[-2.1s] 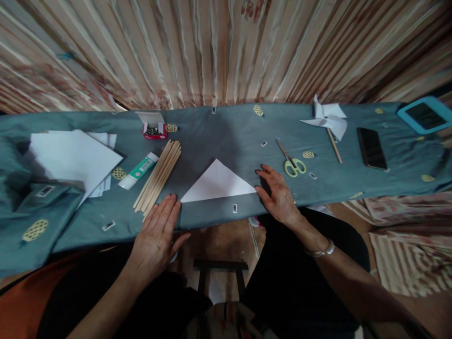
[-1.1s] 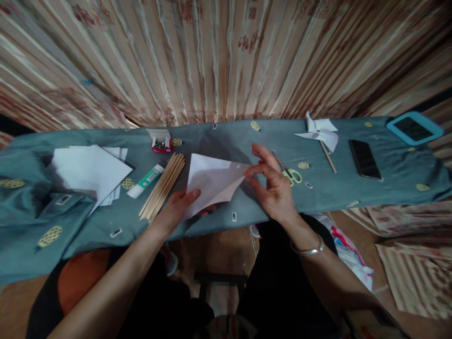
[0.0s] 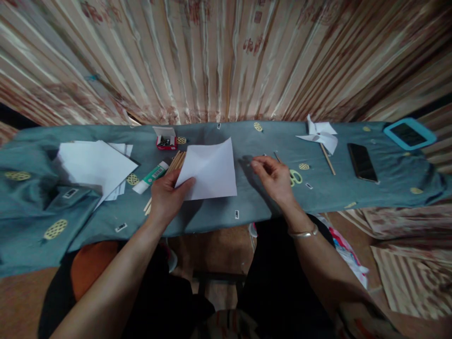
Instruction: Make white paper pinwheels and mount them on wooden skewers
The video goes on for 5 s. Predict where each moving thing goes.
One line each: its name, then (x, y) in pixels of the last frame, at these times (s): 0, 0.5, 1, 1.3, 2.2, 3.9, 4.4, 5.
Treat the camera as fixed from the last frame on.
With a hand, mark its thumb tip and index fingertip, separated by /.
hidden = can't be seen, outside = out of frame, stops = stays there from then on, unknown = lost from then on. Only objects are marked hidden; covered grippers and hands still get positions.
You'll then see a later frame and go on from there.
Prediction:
creased white paper square: (209, 169) (202, 164) (198, 159) (189, 154) (194, 156) (197, 163) stops
green-handled scissors: (289, 172) (286, 171) (291, 165) (251, 176) (233, 200) stops
left hand: (195, 179)/(193, 172) (189, 172)/(186, 168) (184, 169)/(181, 166) (177, 164)/(172, 163) (185, 167)/(179, 165) (182, 170)/(180, 172) (183, 170)/(180, 170) (183, 169)/(180, 165)
right hand: (252, 164)/(250, 163) (291, 177)/(292, 173) (291, 172)/(292, 167) (258, 186)/(251, 182) (240, 217)/(226, 205) (232, 219)/(224, 210) stops

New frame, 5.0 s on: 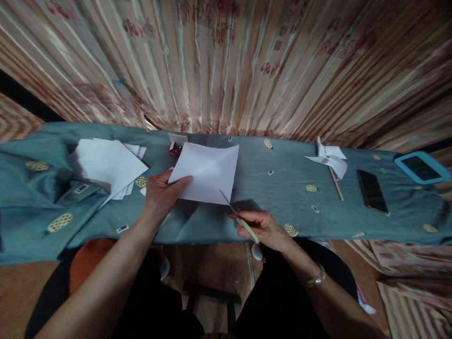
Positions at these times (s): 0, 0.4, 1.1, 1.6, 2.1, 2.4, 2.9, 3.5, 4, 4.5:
creased white paper square: (207, 171) (207, 171) (211, 176) (215, 178) (215, 178) (215, 177) (216, 179) (219, 182) stops
left hand: (193, 178)/(190, 173) (193, 179)/(191, 175) (197, 182)/(195, 179) (201, 185)/(197, 180) (202, 185)/(198, 181) (202, 185)/(199, 180) (204, 186)/(200, 182) (205, 188)/(202, 184) stops

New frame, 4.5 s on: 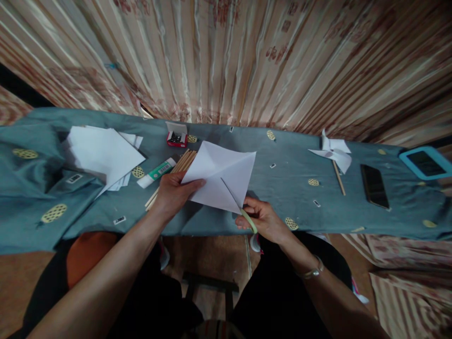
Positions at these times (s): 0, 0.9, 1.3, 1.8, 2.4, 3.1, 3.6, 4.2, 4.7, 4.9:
creased white paper square: (220, 175) (219, 176) (230, 203) (229, 199) (231, 165) (207, 166) (188, 153) (193, 157) stops
green-handled scissors: (239, 206) (289, 175) (267, 179) (258, 181) (267, 164) (240, 181) (231, 210) stops
left hand: (206, 181)/(203, 177) (206, 182)/(202, 177) (216, 199)/(214, 194) (216, 190)/(210, 170) (233, 201)/(224, 177) (212, 184)/(207, 174) (200, 168)/(196, 169) (204, 172)/(200, 171) (204, 173)/(198, 171) (202, 174)/(196, 168)
right hand: (232, 225)/(228, 207) (281, 186)/(274, 177) (255, 198)/(254, 177) (249, 196)/(247, 181) (247, 173)/(253, 164) (224, 191)/(229, 181) (225, 225)/(225, 222) (222, 226)/(223, 222) stops

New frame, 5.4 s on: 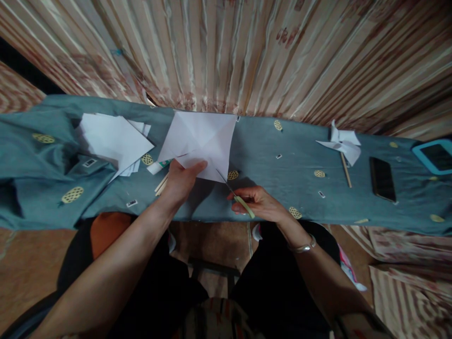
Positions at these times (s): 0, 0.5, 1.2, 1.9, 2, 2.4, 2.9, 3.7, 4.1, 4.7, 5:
creased white paper square: (198, 142) (199, 142) (203, 144) (203, 145) (205, 146) (205, 146) (206, 146) (209, 147) (209, 147) (215, 151) (215, 151)
left hand: (209, 160)/(202, 156) (208, 161)/(202, 154) (210, 163)/(205, 158) (211, 164)/(206, 159) (212, 166)/(208, 160) (211, 165)/(207, 160) (212, 165)/(206, 160) (213, 168)/(207, 165) (212, 166)/(206, 157) (215, 168)/(206, 154) (215, 168)/(206, 155)

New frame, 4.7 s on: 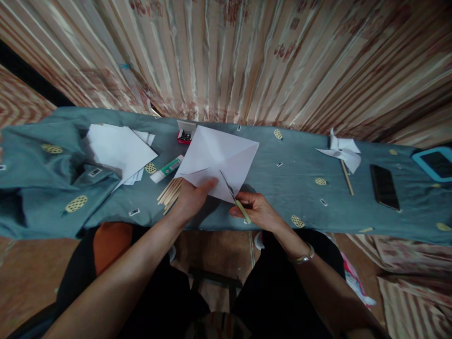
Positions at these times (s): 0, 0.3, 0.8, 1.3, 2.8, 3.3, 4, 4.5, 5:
creased white paper square: (218, 160) (218, 161) (220, 162) (219, 163) (218, 163) (217, 162) (217, 161) (211, 159) (240, 197)
green-handled scissors: (235, 199) (235, 198) (235, 198) (235, 198) (234, 199) (234, 199) (234, 199) (262, 203) (274, 178)
left hand: (217, 177)/(208, 163) (218, 177)/(208, 164) (218, 178)/(210, 166) (218, 178)/(209, 164) (217, 178)/(210, 167) (216, 177)/(208, 165) (217, 177)/(207, 163) (211, 175)/(203, 164) (230, 206)/(231, 199)
right hand: (226, 217)/(227, 210) (226, 216)/(229, 211) (226, 216)/(228, 209) (225, 216)/(229, 210) (225, 216)/(235, 212) (224, 216)/(235, 213) (224, 215)/(232, 213) (261, 215)/(255, 213) (269, 185)/(262, 184)

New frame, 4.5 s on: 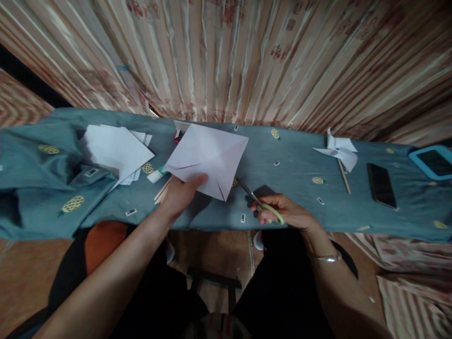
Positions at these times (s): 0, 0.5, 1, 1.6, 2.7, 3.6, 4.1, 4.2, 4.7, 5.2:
creased white paper square: (208, 158) (237, 196) (238, 175) (229, 171) (213, 158) (212, 157) (211, 157) (211, 157) (212, 157) (217, 160)
green-handled scissors: (258, 202) (271, 177) (272, 172) (264, 174) (245, 206) stops
left hand: (208, 175)/(200, 163) (227, 206)/(228, 199) (219, 175)/(223, 172) (216, 178)/(217, 177) (200, 161)/(200, 158) (199, 161)/(199, 157) (196, 162)/(198, 159) (198, 160)/(198, 159) (209, 172)/(202, 157) (218, 180)/(206, 157)
right hand: (258, 214)/(252, 212) (265, 184)/(259, 183) (257, 178)/(258, 178) (248, 180)/(250, 180) (242, 219)/(235, 219) (239, 221)/(235, 218) stops

